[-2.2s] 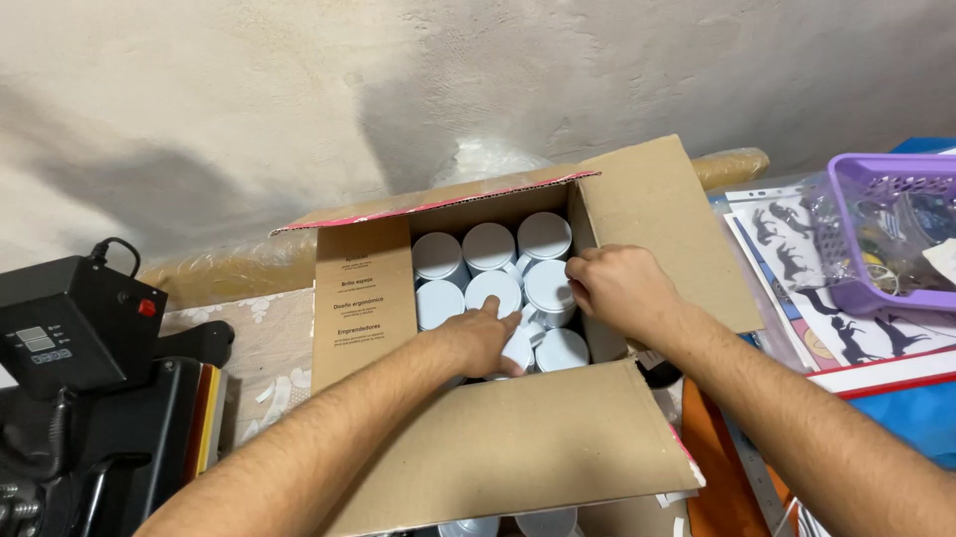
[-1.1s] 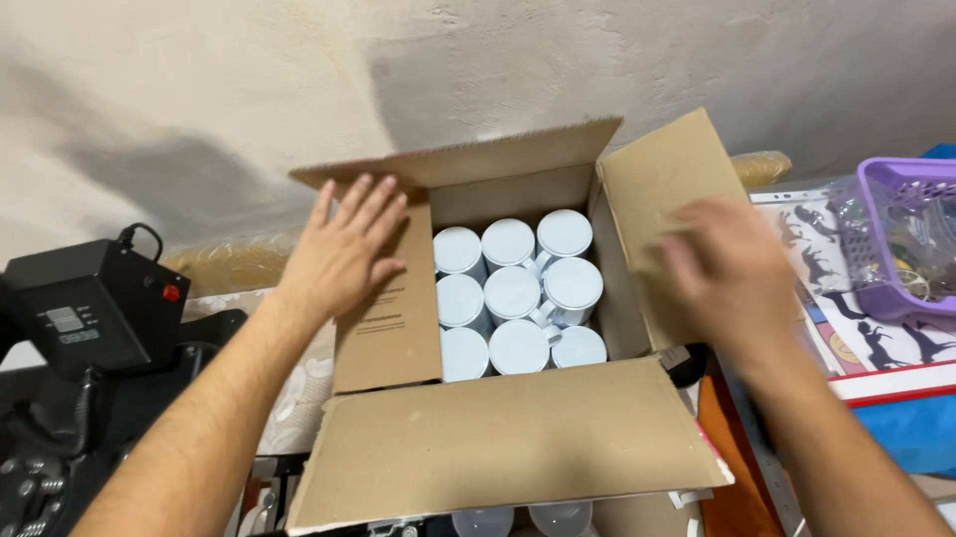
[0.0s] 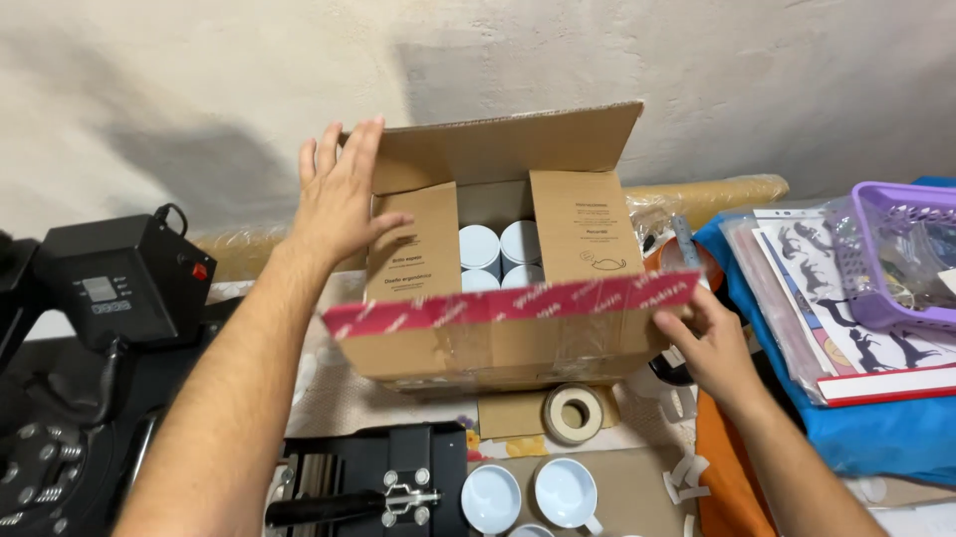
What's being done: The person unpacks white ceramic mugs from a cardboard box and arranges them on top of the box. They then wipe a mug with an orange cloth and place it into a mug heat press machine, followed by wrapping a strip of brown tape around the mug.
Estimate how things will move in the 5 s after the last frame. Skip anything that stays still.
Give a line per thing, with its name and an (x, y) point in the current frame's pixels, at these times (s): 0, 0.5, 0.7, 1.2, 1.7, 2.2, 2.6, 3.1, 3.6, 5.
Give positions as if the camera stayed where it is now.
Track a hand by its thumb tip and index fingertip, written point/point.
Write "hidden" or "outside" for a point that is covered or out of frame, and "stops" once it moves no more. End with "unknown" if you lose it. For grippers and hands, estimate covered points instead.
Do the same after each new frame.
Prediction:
cardboard box with pink tape: (500, 276) (508, 297) (504, 303) (488, 306) (491, 307) (482, 303) (481, 302) (490, 300) (504, 301) (504, 301)
white ceramic mug: (566, 494) (566, 494) (566, 494) (566, 494) (566, 494) (566, 494) (566, 494) (566, 494) (566, 494) (443, 249)
left hand: (408, 225)/(380, 121) (421, 288)/(411, 252) (428, 288)/(412, 250) (428, 289)/(412, 251) (431, 294)/(413, 256) (429, 294)/(411, 256) (429, 294)/(410, 257) (431, 288)/(414, 256) outside (429, 338)/(398, 289)
right hand: (648, 316)/(654, 282) (647, 391)/(708, 356) (591, 509)/(643, 462) (510, 356)/(561, 314) (515, 355)/(564, 314) (509, 357)/(561, 316) (506, 355)/(559, 316) (508, 355)/(556, 315) (575, 418)/(598, 373) (481, 277)/(481, 287)

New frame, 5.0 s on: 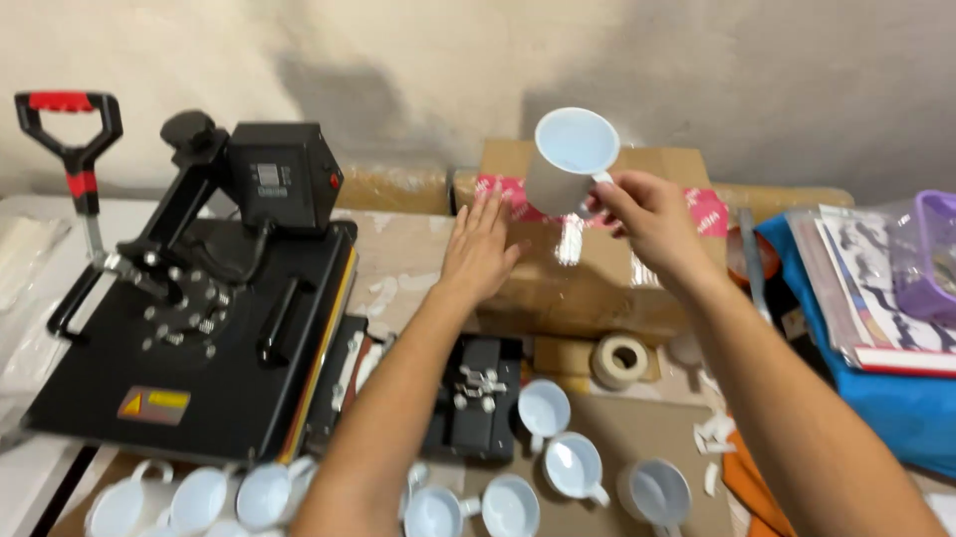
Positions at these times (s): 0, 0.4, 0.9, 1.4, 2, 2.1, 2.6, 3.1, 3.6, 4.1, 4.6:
white ceramic mug: (568, 161) (506, 128) (502, 126) (502, 136) stops
white ceramic mug: (654, 492) (654, 492) (654, 492) (654, 492) (669, 437) (682, 335) (565, 128) (554, 133) stops
white ceramic mug: (572, 464) (572, 464) (572, 464) (572, 464) (572, 464) (572, 464) (572, 464) (572, 464) (572, 464) (605, 408) (621, 139)
left hand: (528, 243)/(508, 202) (521, 231)/(499, 192) stops
right hand: (597, 184)/(592, 196) (526, 136)/(524, 151) (512, 137)/(531, 139) (646, 511)/(703, 478) (695, 496)/(692, 484) (715, 394)/(710, 400) (577, 137)/(575, 153) (578, 188)/(596, 174) (589, 501)/(599, 482) (662, 444)/(643, 459) (646, 150)/(629, 162)

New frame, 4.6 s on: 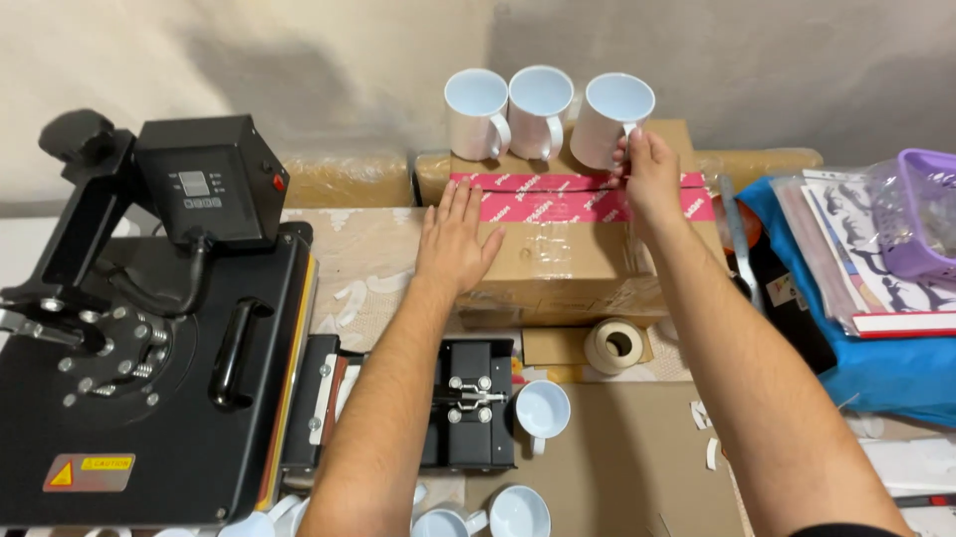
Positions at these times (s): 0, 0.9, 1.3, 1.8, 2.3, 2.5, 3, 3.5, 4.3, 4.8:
white ceramic mug: (542, 410) (542, 410) (543, 410) (703, 132) (661, 115) stops
white ceramic mug: (518, 513) (518, 513) (518, 513) (518, 513) (518, 513) (518, 513) (518, 513) (518, 513) (527, 168) (473, 162)
left hand: (503, 232)/(478, 190) (502, 229)/(477, 190) (501, 228)/(476, 187) (500, 236)/(475, 196) (501, 233)/(477, 192) (500, 232)/(476, 193) (498, 230)/(472, 190) (501, 230)/(475, 190) (492, 226)/(458, 182) (495, 224)/(443, 178)
right hand: (638, 130)/(619, 144) (548, 473)/(559, 470) (537, 451)/(528, 456) (722, 173)/(709, 189) (678, 132)/(673, 149) (678, 132)/(677, 155) (674, 146)/(682, 142) outside (560, 198)/(555, 211) (505, 167)/(502, 185)

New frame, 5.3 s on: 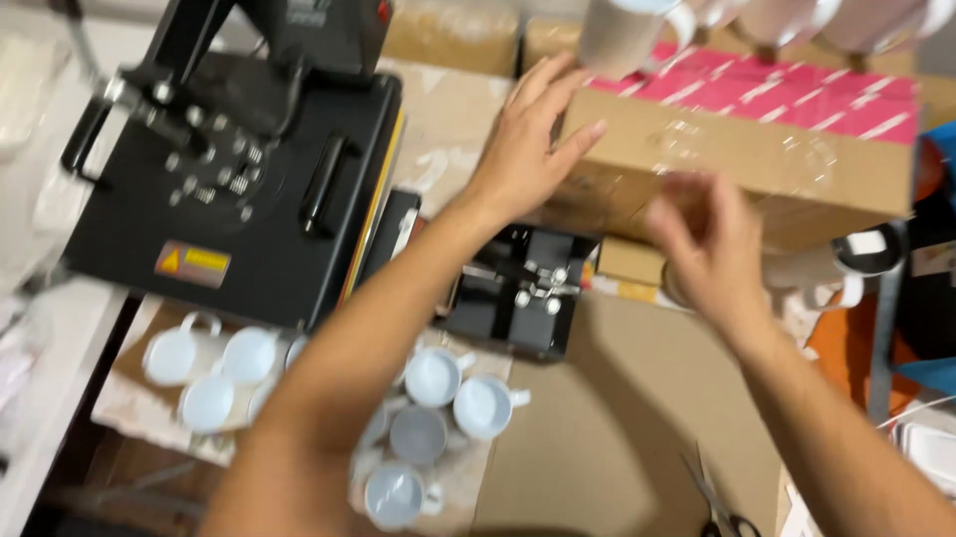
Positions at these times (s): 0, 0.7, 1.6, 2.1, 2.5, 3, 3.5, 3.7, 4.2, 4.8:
white ceramic mug: (624, 33) (624, 33) (624, 33) (624, 33) (624, 33) (644, 4) (634, 12) (626, 17) (627, 21) (627, 38)
white ceramic mug: (482, 406) (479, 415) (749, 45) (743, 53) (766, 71) (766, 71) (761, 64) (750, 63) (713, 36) (706, 51)
left hand: (602, 125)/(590, 68) (426, 471)/(444, 468) (452, 429)/(449, 438) (445, 427)/(443, 442) (532, 355)/(531, 325) (693, 41)/outside (669, 39)/outside (649, 44)/outside (645, 53)/outside (463, 259)/(437, 156)
right hand: (656, 209)/(668, 185) (514, 416)/(512, 413) (784, 64)/(773, 77) (767, 94)/(771, 100) (859, 105)/(893, 23) (816, 107)/(881, 17) (755, 82)/(866, 5) (728, 89)/outside (697, 53)/outside (575, 402)/(579, 373)

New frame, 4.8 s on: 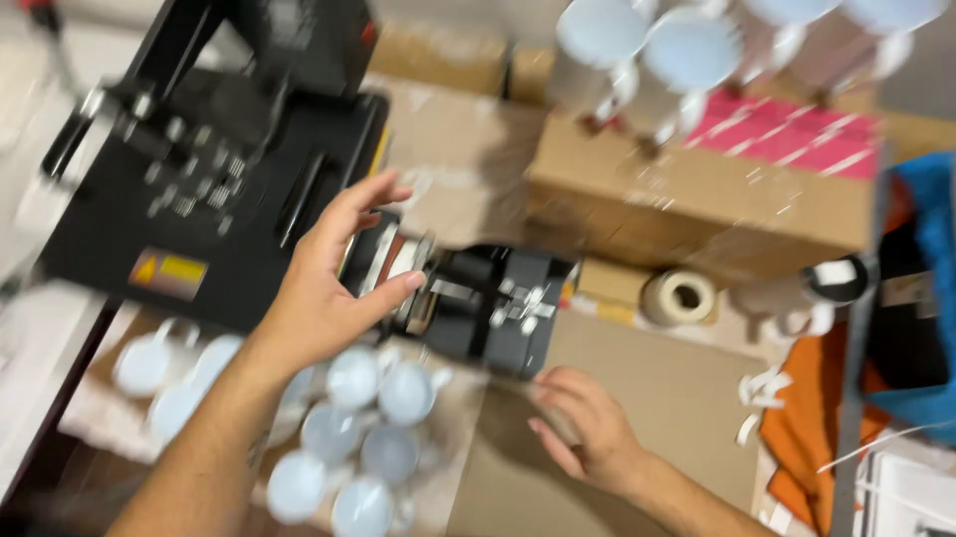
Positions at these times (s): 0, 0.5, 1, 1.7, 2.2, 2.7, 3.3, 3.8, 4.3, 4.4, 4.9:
white ceramic mug: (390, 452) (386, 470) (539, 444) (770, 99) stops
white ceramic mug: (363, 509) (363, 509) (363, 509) (363, 509) (363, 509) (367, 510) outside (869, 114) (881, 113) stops
white ceramic mug: (296, 485) (296, 485) (296, 485) hidden hidden (297, 492) hidden hidden (358, 494) (419, 423) (593, 147)
left hand: (417, 276)/(392, 174) outside/(379, 517) (373, 489)/(381, 474) (424, 448)/(444, 448) (337, 488)/(345, 473) (320, 529)/(258, 494) unknown
right hand: (536, 422)/(539, 393) (422, 497)/(424, 468) (602, 461)/(584, 464) (808, 125)/(788, 159) (580, 374)/(580, 361) outside/(411, 528) outside/(944, 263) (898, 134)/(869, 164) (937, 205)/outside (835, 256)/(843, 241) (642, 252)/(661, 213)

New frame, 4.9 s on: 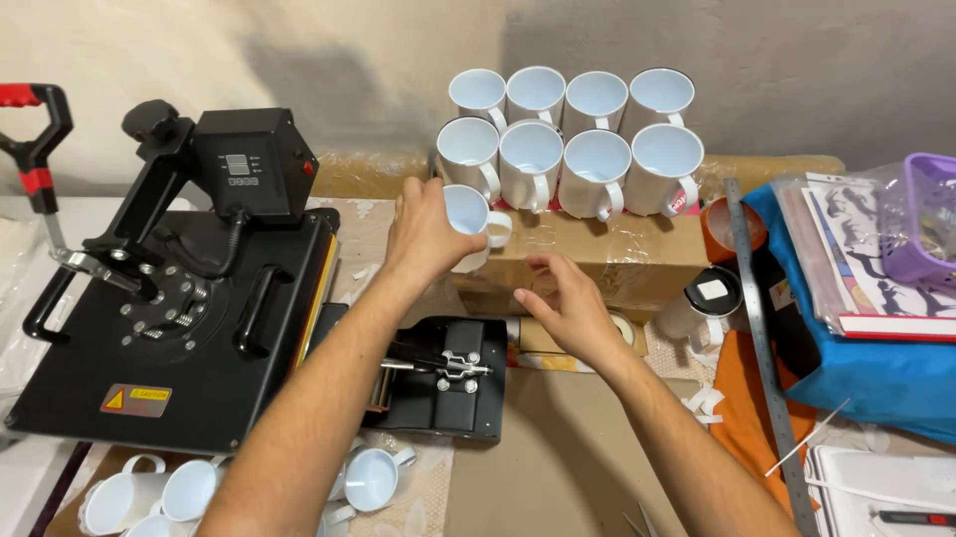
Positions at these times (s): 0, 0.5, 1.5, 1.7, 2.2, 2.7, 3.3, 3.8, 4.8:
white ceramic mug: (465, 225) (462, 218) (465, 209) (465, 209) (465, 209) (465, 209) (465, 209) (468, 200) (459, 217)
white ceramic mug: (370, 479) (370, 479) (370, 479) (374, 472) (404, 511) (577, 234) (569, 220) (573, 226) (523, 215)
left hand: (489, 247)/(441, 193) (489, 244)/(403, 162) (333, 417)/(276, 358) outside/(310, 516) outside/(305, 523) (455, 309)/(422, 261) (462, 284)/(424, 237) (494, 205)/(440, 181) (446, 180)/(438, 159)
right hand: (518, 297)/(527, 265) (513, 281)/(521, 254) (427, 512)/(420, 497) (398, 520)/(387, 492) (423, 536)/(420, 531) (570, 268)/(572, 253) (560, 260)/(568, 220) (578, 257)/(578, 241) (508, 244)/(509, 227)

